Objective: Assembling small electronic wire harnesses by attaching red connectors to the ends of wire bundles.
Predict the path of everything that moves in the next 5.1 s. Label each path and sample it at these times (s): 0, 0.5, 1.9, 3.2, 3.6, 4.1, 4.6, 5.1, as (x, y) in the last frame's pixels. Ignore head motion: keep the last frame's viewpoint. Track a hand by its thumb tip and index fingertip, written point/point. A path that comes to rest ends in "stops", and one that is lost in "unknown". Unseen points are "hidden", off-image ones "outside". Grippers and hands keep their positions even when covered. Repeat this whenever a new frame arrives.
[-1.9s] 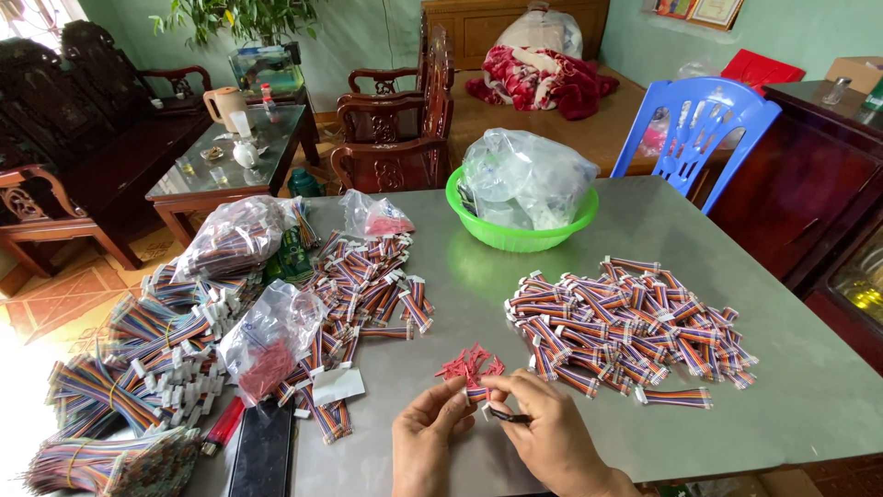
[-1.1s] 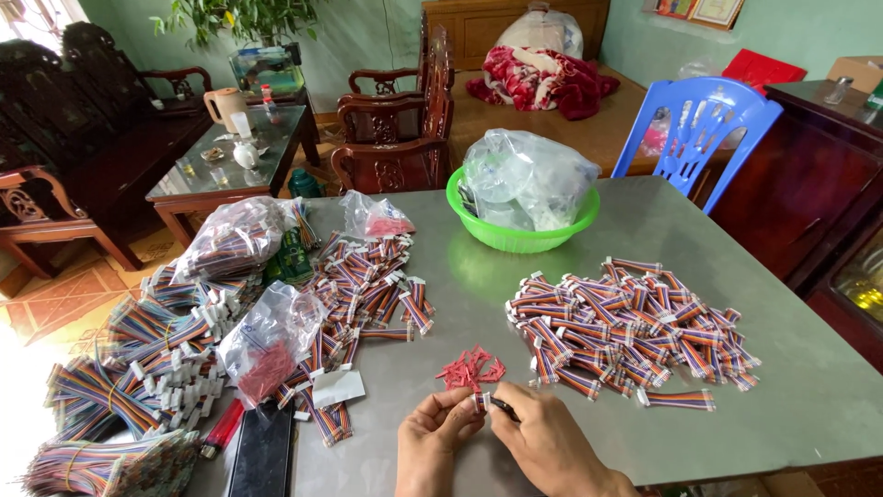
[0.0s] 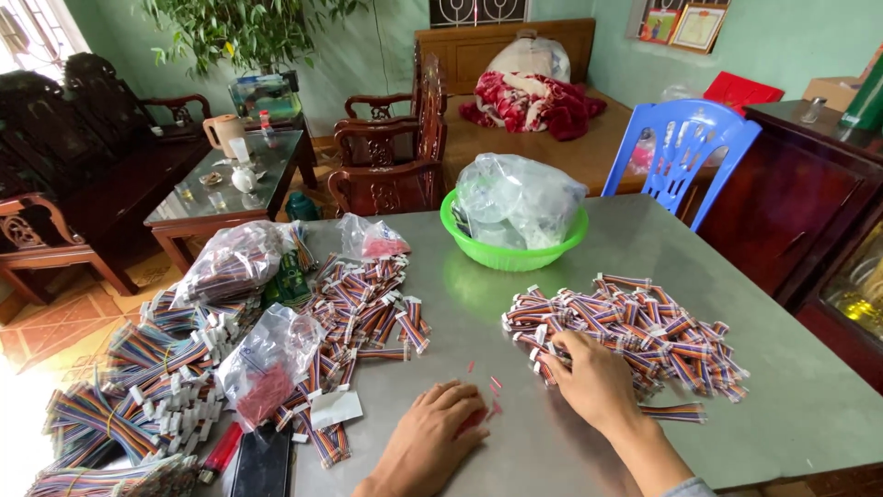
black tool with white connector tip: (505, 401) (505, 385) (527, 393) (510, 439) (499, 440) (510, 422) stops
striped wire harness: hidden hidden (411, 348) (486, 414) (479, 425) (489, 419) stops
left hand: (492, 433)/(484, 410) (431, 366)/(438, 355) (425, 360)/(407, 350) (472, 416)/(473, 404) (476, 418)/(483, 408) (475, 418)/(475, 408) (478, 418)/(479, 409) (479, 423)/(481, 413)
right hand: (545, 356)/(555, 348) (505, 393)/(501, 384) (532, 400)/(518, 393) (498, 419)/(484, 402) (491, 436)/(474, 399) (503, 430)/(511, 434) (503, 423)/(520, 436) (496, 427)/(512, 440)

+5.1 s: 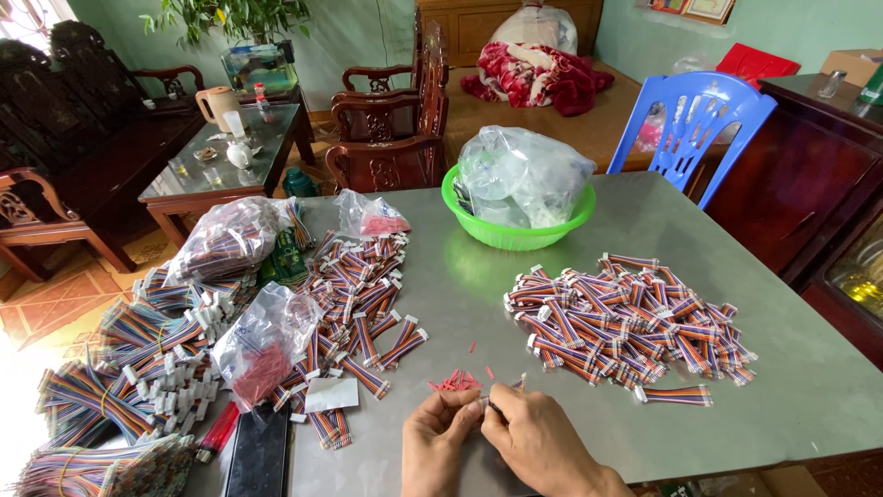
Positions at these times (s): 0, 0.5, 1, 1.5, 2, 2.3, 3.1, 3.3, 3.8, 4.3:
black tool with white connector tip: (505, 398) (508, 392) (500, 350) (492, 342) (516, 408) (503, 411) (500, 406) (501, 404) (505, 400) (509, 396)
striped wire harness: (404, 348) (404, 348) (408, 343) (413, 338) (478, 389) (478, 400) (480, 403) (484, 401) (546, 342) hidden
striped wire harness: hidden hidden hidden hidden (399, 340) (399, 340) (399, 340) (399, 340) (409, 322) hidden
left hand: (477, 405)/(479, 395) (472, 399)/(472, 392) (425, 342)/(421, 329) (394, 330)/(401, 318) (458, 394)/(459, 378) (468, 399)/(469, 389) (476, 402)/(475, 392) (480, 405)/(480, 394) (432, 341)/(410, 315) (426, 313)/(431, 312)
right hand: (494, 409)/(510, 422) (491, 421)/(493, 386) (502, 358)/(483, 346) (501, 351)/(482, 345) (498, 405)/(484, 393) (495, 410)/(477, 391) (495, 404)/(511, 417) (494, 407)/(506, 417) (547, 360)/(556, 316) (513, 402)/(509, 395)

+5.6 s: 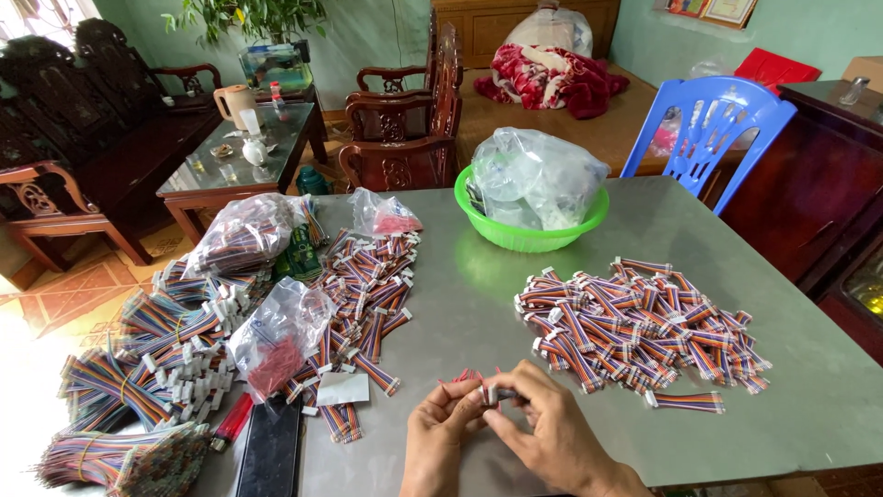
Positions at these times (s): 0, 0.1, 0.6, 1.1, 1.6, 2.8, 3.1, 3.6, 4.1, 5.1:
black tool with white connector tip: (505, 395) (515, 394) (507, 401) (512, 391) (528, 376) (520, 416) (515, 413) (512, 401) (509, 393) (530, 381)
striped wire harness: hidden hidden hidden hidden (403, 319) (491, 389) (490, 397) (494, 398) (493, 389) hidden
left hand: (478, 395)/(480, 386) (479, 394)/(479, 386) (486, 399)/(484, 391) (482, 394)/(482, 388) (407, 320)/(403, 314) (472, 390)/(476, 378) (482, 398)/(483, 384) (484, 396)/(485, 385) (476, 388)/(476, 379) (424, 318)/(431, 308)
right hand: (489, 412)/(485, 393) (505, 399)/(524, 413) (506, 403)/(525, 416) (499, 411)/(498, 379) (509, 385)/(510, 376) (520, 396)/(504, 378) (500, 408)/(485, 389) (505, 402)/(522, 414) (491, 409)/(496, 369) (532, 389)/(505, 369)

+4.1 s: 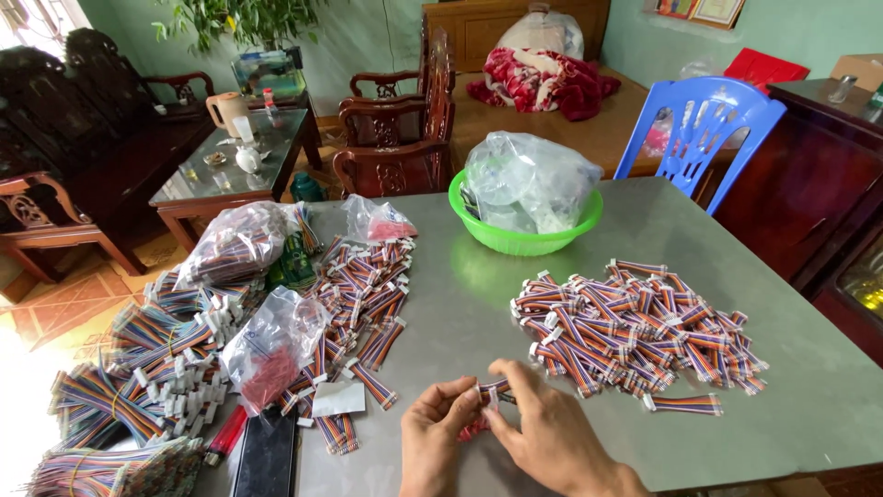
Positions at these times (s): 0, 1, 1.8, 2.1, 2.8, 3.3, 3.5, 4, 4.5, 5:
black tool with white connector tip: (506, 398) (527, 385) (512, 422) (505, 417) (500, 407) (511, 393) (516, 388) (510, 390) (530, 408) (510, 419)
striped wire harness: hidden (408, 319) (490, 398) (484, 406) (488, 401) (560, 345) hidden hidden hidden hidden
striped wire harness: (371, 384) (371, 384) (371, 384) (371, 384) (371, 384) (371, 384) (376, 383) (376, 367) (479, 366) (487, 404)
left hand: (473, 393)/(473, 383) (419, 324)/(426, 313) (475, 399)/(475, 386) (479, 400)/(483, 388) (483, 405)/(482, 395) (338, 360)/(374, 355) (355, 358)/(371, 363) (360, 372)/(359, 360) (450, 376)/(451, 357) (480, 401)/(484, 390)
right hand: (488, 414)/(492, 374) (529, 393)/(501, 374) (503, 401)/(486, 390) (488, 413)/(472, 386) (499, 406)/(513, 418) (551, 351)/(573, 302) (501, 394)/(496, 389) (509, 391)/(514, 392) (511, 399)/(500, 384) (493, 415)/(480, 391)

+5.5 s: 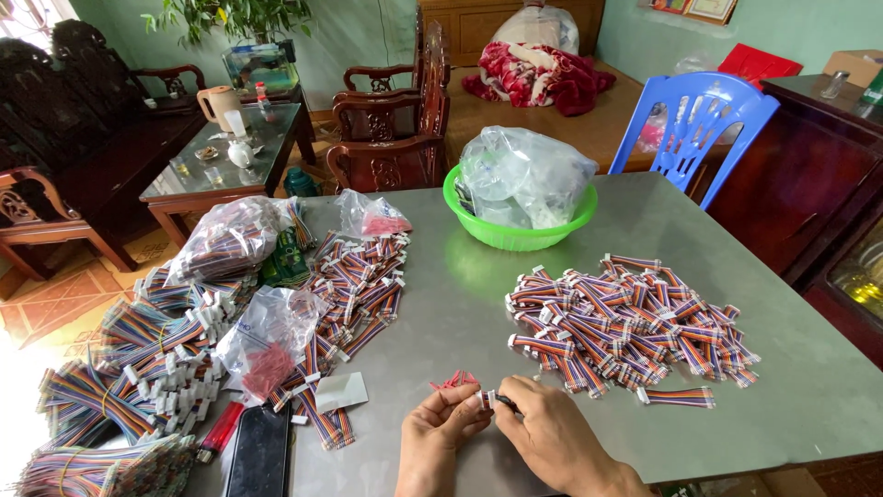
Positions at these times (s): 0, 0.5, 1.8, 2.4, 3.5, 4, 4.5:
black tool with white connector tip: (506, 402) (493, 394) (535, 380) (492, 393) (534, 396) (510, 412) (508, 402)
loose pile of striped wire harnesses: (356, 282) (356, 282) (385, 303) stops
striped wire harness: hidden hidden hidden (407, 355) (474, 350) (486, 403) (489, 399)
left hand: (477, 398)/(478, 389) (473, 398)/(475, 388) (415, 360)/(411, 344) (414, 364)/(416, 343) (455, 378)/(458, 366) (478, 402)/(477, 390) (481, 398)/(480, 390)
right hand: (499, 402)/(519, 417) (491, 399)/(503, 409) (516, 389)/(520, 388) (484, 399)/(491, 397) (512, 395)/(501, 380) (490, 408)/(484, 391) (501, 402)/(518, 415)

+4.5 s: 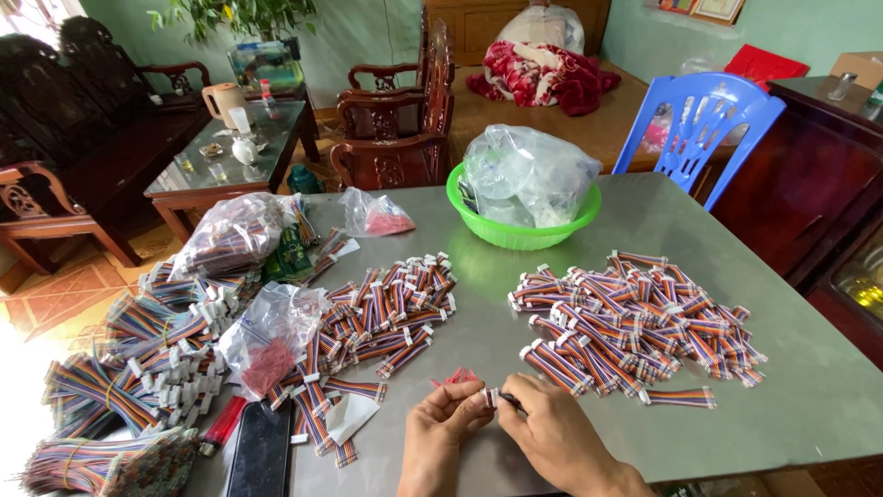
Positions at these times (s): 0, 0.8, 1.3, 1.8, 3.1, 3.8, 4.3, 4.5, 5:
black tool with white connector tip: (510, 400) (499, 402) (492, 402) (536, 373) (498, 401) (493, 386) (490, 376) (508, 370) (526, 396)
striped wire harness: (491, 398) (547, 357) (550, 371) hidden hidden hidden hidden hidden hidden
striped wire harness: hidden hidden (421, 341) (415, 311) (484, 398) (532, 353) hidden hidden hidden
striped wire harness: hidden hidden hidden hidden (400, 368) (415, 350) (426, 329) (432, 319) (480, 365)
left hand: (483, 396)/(483, 388) (432, 337)/(424, 319) (423, 352)/(423, 343) (425, 334)/(424, 325) (479, 401)/(477, 392) (424, 360)/(420, 343) (430, 341)/(434, 333) (426, 348)/(428, 349) (450, 388)/(449, 383)
right hand: (503, 400)/(520, 413) (538, 363)/(548, 334) (496, 408)/(491, 400) (529, 378)/(511, 371) (495, 400)/(511, 414) (528, 364)/(534, 328) (501, 382)/(490, 384) (502, 374)/(499, 370) (504, 394)/(491, 378)

